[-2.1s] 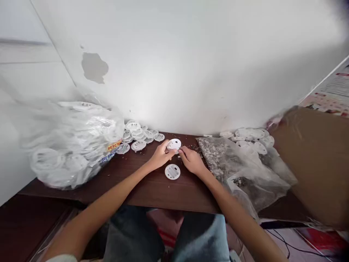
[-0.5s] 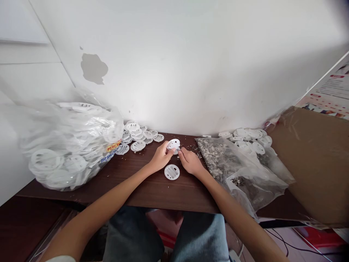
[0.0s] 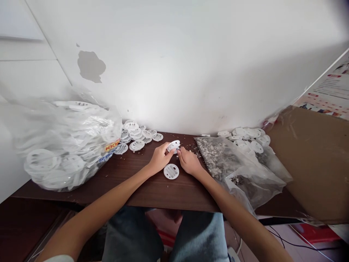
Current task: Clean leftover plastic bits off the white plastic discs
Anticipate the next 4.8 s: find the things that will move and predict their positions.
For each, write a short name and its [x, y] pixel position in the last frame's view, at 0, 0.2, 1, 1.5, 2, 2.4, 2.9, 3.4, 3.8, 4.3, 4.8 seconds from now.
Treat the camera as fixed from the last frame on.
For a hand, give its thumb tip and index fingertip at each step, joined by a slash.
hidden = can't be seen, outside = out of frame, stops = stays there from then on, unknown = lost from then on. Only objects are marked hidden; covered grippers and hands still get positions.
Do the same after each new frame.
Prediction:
white plastic disc: [174, 146] [174, 146] [176, 148] [165, 136] [156, 137] [149, 138] [140, 139] stops
white plastic disc: [171, 171] [171, 171] [171, 171] [171, 171] [171, 171] [173, 168] [182, 142] stops
small purple-handled screwdriver: [179, 151] [179, 151] [180, 150] [179, 148] [180, 154] [178, 157] [193, 140] [192, 140] [192, 141] [190, 142] [190, 149]
left hand: [175, 150]/[173, 149] [175, 150]/[172, 152] [175, 153]/[177, 151] [164, 140]/[165, 136] [138, 134]/[137, 128] [154, 136]/[153, 131] [178, 139]/[180, 144] stops
right hand: [178, 152]/[180, 155] [178, 151]/[180, 155] [178, 152]/[180, 154] [179, 148]/[180, 152] [172, 157]/[178, 158] [173, 162]/[178, 163] [188, 139]/[189, 145] stops

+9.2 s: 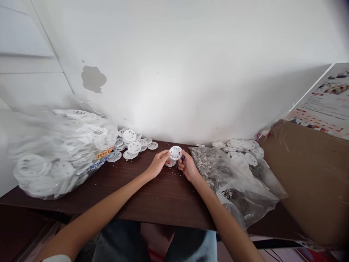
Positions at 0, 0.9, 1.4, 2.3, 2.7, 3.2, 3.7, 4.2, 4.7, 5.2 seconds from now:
white plastic disc: [176, 153] [176, 153] [175, 153] [175, 153] [176, 153] [176, 153] [172, 152] [170, 159] [174, 151] [173, 152]
left hand: [172, 153]/[175, 153] [173, 153]/[175, 154] [173, 153]/[175, 154] [173, 154]/[175, 154] [173, 154]/[176, 154] [173, 154]/[176, 155] [168, 150]/[169, 149] [170, 152]/[170, 153] [167, 150]/[167, 152] [168, 151]/[167, 154]
right hand: [181, 150]/[180, 157] [182, 150]/[182, 157] [182, 149]/[182, 157] [182, 149]/[182, 157] [182, 149]/[182, 158] [182, 149]/[182, 158] [179, 152]/[181, 158] [173, 156]/[176, 159] stops

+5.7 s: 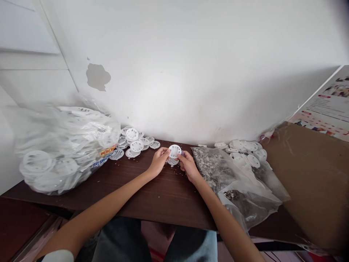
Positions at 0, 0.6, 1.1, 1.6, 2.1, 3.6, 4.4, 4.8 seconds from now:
white plastic disc: [174, 151] [173, 154] [172, 155] [172, 155] [172, 155] [173, 153] [180, 158] [183, 162]
small purple-handled screwdriver: hidden hidden hidden hidden hidden [181, 160] [200, 157] [202, 156]
left hand: [171, 150]/[170, 154] [168, 148]/[167, 155] [169, 148]/[167, 156] [169, 148]/[166, 155] [168, 148]/[166, 155] [167, 146]/[170, 152] [179, 161]/[179, 158] [183, 168]/[182, 162]
right hand: [177, 154]/[180, 156] [176, 156]/[178, 158] [175, 157]/[178, 159] [175, 157]/[177, 159] [175, 158]/[177, 159] [178, 159]/[177, 157] [208, 145]/[205, 150] [214, 145]/[201, 153]

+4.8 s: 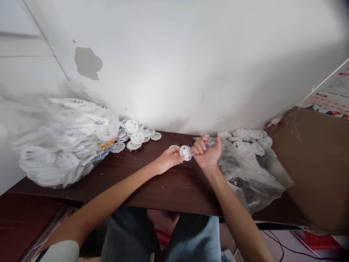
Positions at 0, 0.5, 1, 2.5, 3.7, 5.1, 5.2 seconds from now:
white plastic disc: [185, 153] [174, 139] [171, 139] [175, 144] [175, 145] [175, 143] [174, 142]
small purple-handled screwdriver: [205, 146] [197, 142] [185, 148] [182, 150] stops
left hand: [185, 158]/[184, 152] [173, 143]/[173, 141] [169, 140]/[168, 138] [171, 144]/[173, 142] [171, 146]/[172, 145] [174, 145]/[174, 143] [174, 145]/[174, 143]
right hand: [218, 134]/[204, 142] [198, 134]/[197, 136] [184, 150]/[181, 142] [179, 148]/[180, 153] [178, 150]/[178, 153] [180, 150]/[183, 155] [180, 149]/[182, 155]

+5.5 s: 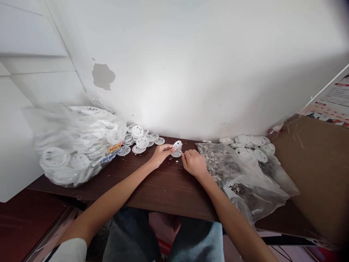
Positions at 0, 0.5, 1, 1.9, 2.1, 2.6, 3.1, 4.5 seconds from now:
white plastic disc: [178, 146] [177, 144] [181, 148] [180, 151] [179, 154] [172, 145] [174, 148] [172, 145]
small purple-handled screwdriver: [183, 154] [183, 152] [192, 148] [189, 148] [186, 151] [184, 148] [184, 152] [181, 153]
left hand: [177, 149]/[177, 147] [176, 148]/[176, 146] [177, 153]/[181, 152] [176, 157]/[183, 147] [178, 163]/[184, 149] [173, 145]/[178, 147] [173, 149]/[177, 150] [174, 151]/[174, 142]
right hand: [182, 154]/[185, 159] [182, 154]/[184, 158] [188, 144]/[187, 152] [184, 149]/[185, 154] [181, 152]/[185, 157] [185, 148]/[185, 157] [180, 151]/[185, 161] [180, 154]/[182, 159]

